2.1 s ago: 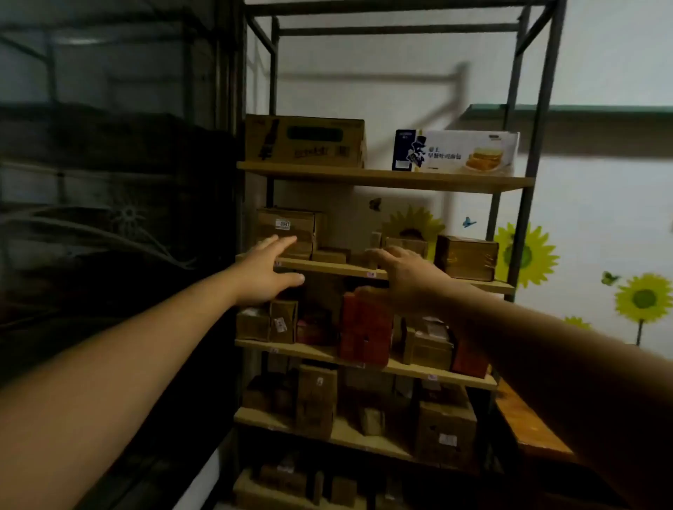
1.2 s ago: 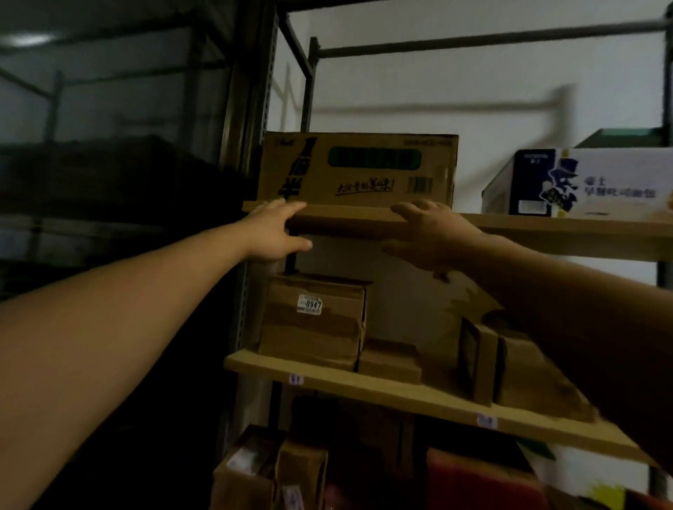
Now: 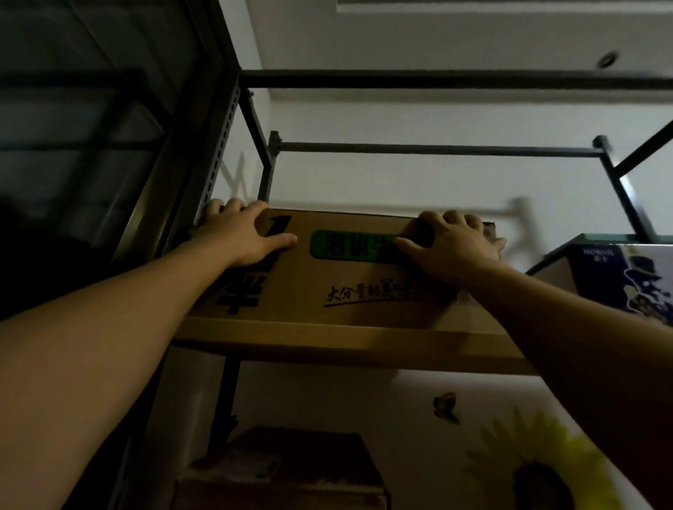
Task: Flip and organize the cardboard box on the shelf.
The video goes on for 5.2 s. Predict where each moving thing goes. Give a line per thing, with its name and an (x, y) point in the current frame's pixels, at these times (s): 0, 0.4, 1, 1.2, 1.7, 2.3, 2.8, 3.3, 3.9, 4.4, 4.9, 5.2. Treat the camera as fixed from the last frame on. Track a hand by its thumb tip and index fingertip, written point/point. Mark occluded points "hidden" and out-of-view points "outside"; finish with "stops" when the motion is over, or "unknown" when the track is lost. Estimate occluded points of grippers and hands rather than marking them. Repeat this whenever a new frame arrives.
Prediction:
large yellow-brown noodle carton: (345, 268) (347, 259) (350, 216) (350, 193) (349, 164) (350, 247) (345, 274) (344, 264) stops
white and blue toast bread box: (615, 279) (615, 279) (615, 279) (615, 279) (615, 279) (615, 279) (615, 279) (615, 279) (615, 279) (615, 279) (621, 286) (647, 287)
left hand: (293, 236)/(263, 198) (280, 223)/(249, 178) (239, 235)/(195, 179) (223, 247)/(178, 177) (197, 289)/(158, 209) (244, 221)/(208, 180) (283, 238)/(243, 200) (340, 267)/(306, 217) (610, 283)/(552, 230) (659, 283)/(604, 234) (649, 277)/(584, 238) (663, 275)/(608, 230)
right hand: (396, 241)/(419, 211) (415, 230)/(439, 191) (473, 235)/(503, 193) (484, 254)/(516, 208) (506, 290)/(547, 231) (464, 216)/(492, 186) (430, 237)/(455, 210) (459, 275)/(481, 233) outside outside outside outside

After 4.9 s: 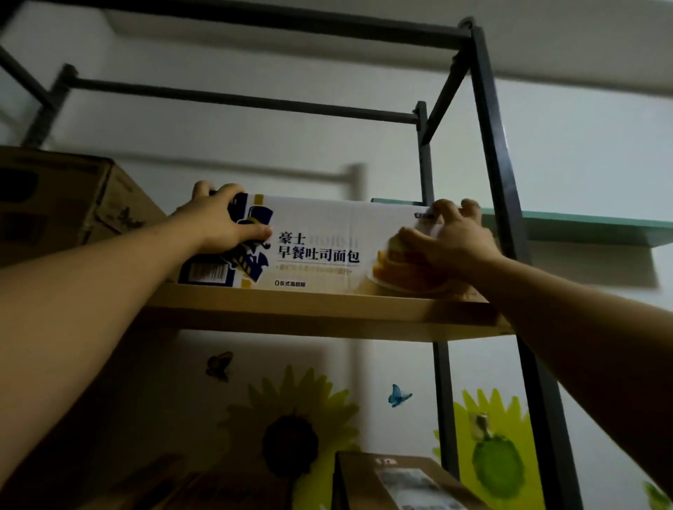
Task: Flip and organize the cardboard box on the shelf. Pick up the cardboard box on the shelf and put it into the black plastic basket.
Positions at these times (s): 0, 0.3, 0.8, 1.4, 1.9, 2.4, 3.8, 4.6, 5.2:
white and blue toast bread box: (331, 245) (338, 243) (340, 182) (342, 165) (337, 240) (340, 248) stops
brown box with shiny yellow tape: (405, 484) (405, 484) (405, 484) (405, 484) (405, 484) (405, 484) outside outside outside
left hand: (272, 228)/(240, 187) (262, 224)/(233, 176) (195, 233)/(187, 178) (172, 259)/(166, 202) (256, 213)/(209, 171) (272, 229)/(229, 187) outside outside outside/(368, 473)
right hand: (400, 232)/(427, 206) (406, 226)/(440, 196) (443, 243)/(488, 210) (467, 258)/(510, 228) (427, 224)/(456, 186) (406, 234)/(435, 199) outside outside outside/(443, 492)

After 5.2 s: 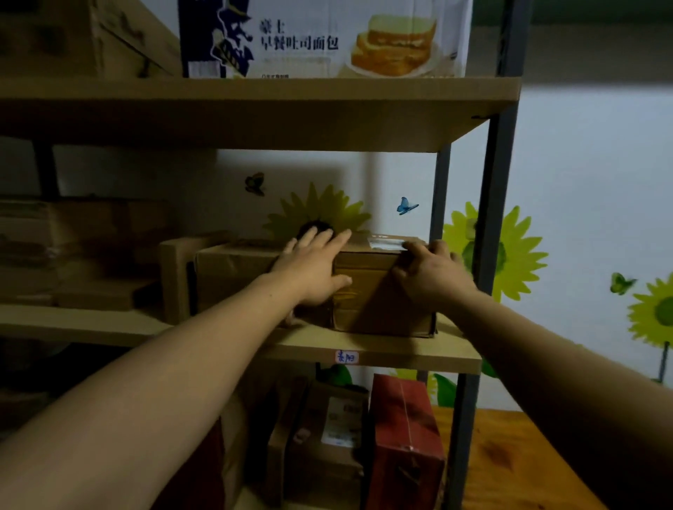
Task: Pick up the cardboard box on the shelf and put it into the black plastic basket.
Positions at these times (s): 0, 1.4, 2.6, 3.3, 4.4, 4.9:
small brown box with clear tape: (240, 276) (242, 266) (251, 236) (266, 275) stops
flat box with red-bordered stickers: (181, 276) (181, 276) (181, 276) (181, 276) (134, 270) (167, 259)
left hand: (350, 272)/(347, 224) (210, 279)/(209, 249) (199, 255)/(197, 229) (175, 264)/(177, 235) (86, 268)/(83, 243) (114, 242)/(126, 239)
right hand: (393, 265)/(403, 239) (257, 265)/(284, 242) (248, 286)/(263, 234) (202, 264)/(208, 214) (120, 267)/(144, 219) (158, 259)/(189, 215)

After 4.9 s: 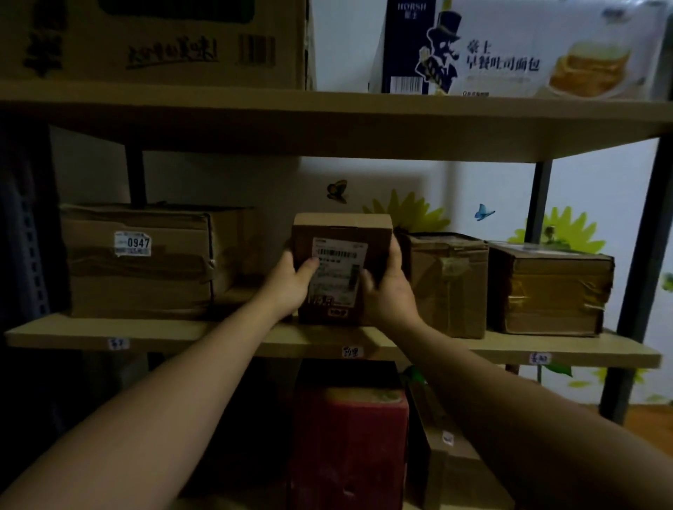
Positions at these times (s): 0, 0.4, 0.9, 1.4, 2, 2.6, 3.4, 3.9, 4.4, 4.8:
flat box with red-bordered stickers: (341, 268) (341, 272) (341, 276) (350, 279) (526, 410) hidden outside outside outside outside
left hand: (315, 253)/(310, 249) (314, 283)/(290, 256) (318, 312)/(299, 272) (321, 327)/(298, 279) (453, 508)/(413, 395) unknown
right hand: (361, 270)/(389, 225) (366, 289)/(386, 251) (366, 297)/(385, 267) (373, 318)/(399, 272) outside/(636, 400) unknown

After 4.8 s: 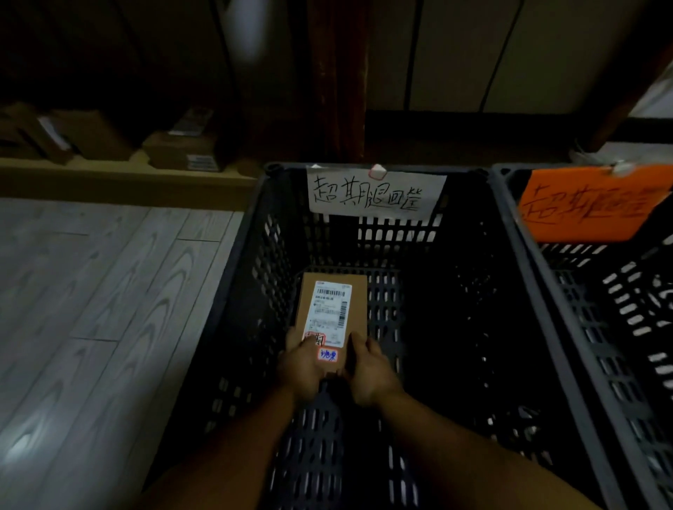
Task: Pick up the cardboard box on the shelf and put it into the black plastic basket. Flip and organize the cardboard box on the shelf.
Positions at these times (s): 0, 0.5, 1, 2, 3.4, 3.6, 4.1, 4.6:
flat box with red-bordered stickers: (331, 321) (322, 308) hidden hidden hidden hidden hidden hidden
left hand: (321, 351)/(320, 336) (332, 345)/(305, 306) unknown
right hand: (341, 372)/(351, 330) (339, 357)/(353, 321) unknown

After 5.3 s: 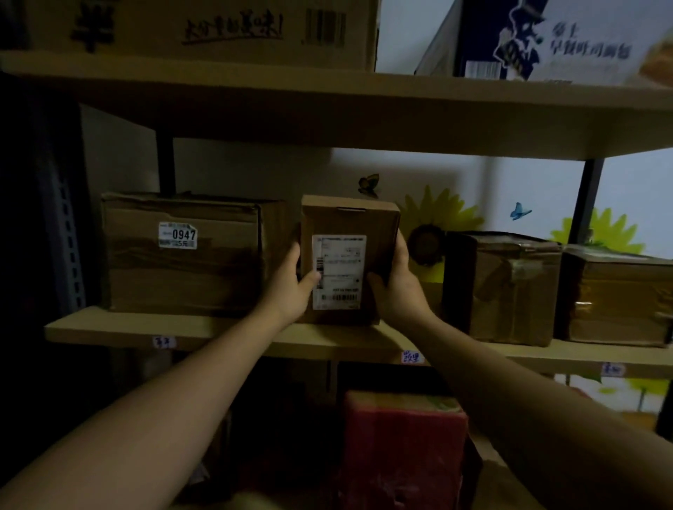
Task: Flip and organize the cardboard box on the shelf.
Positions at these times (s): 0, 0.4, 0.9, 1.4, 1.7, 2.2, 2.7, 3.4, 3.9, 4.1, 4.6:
flat brown box with white label: (347, 261) (343, 261) (352, 266) (390, 293) (406, 314) stops
large brown box labeled 0947: (191, 254) (191, 254) (191, 254) (191, 254) (191, 254) (191, 254) (191, 254) (198, 232) (200, 260) (192, 255) (185, 269)
left hand: (317, 268)/(299, 237) (313, 287)/(295, 261) (330, 309)/(314, 260) (375, 333)/(364, 299) (391, 329)/(385, 311) (369, 304)/(355, 267) (189, 230)/(180, 188) (134, 243)/(96, 194) (122, 262)/(76, 202) (96, 301)/(46, 239) (48, 383)/(7, 314)
right hand: (371, 273)/(398, 219) (372, 296)/(388, 255) (379, 296)/(392, 255) (412, 340)/(421, 303) (424, 335)/(424, 318) (393, 309)/(398, 291) (221, 244)/(242, 211) (230, 242)/(238, 214) (243, 255)/(254, 216) (237, 302)/(243, 253) (208, 399)/(204, 340)

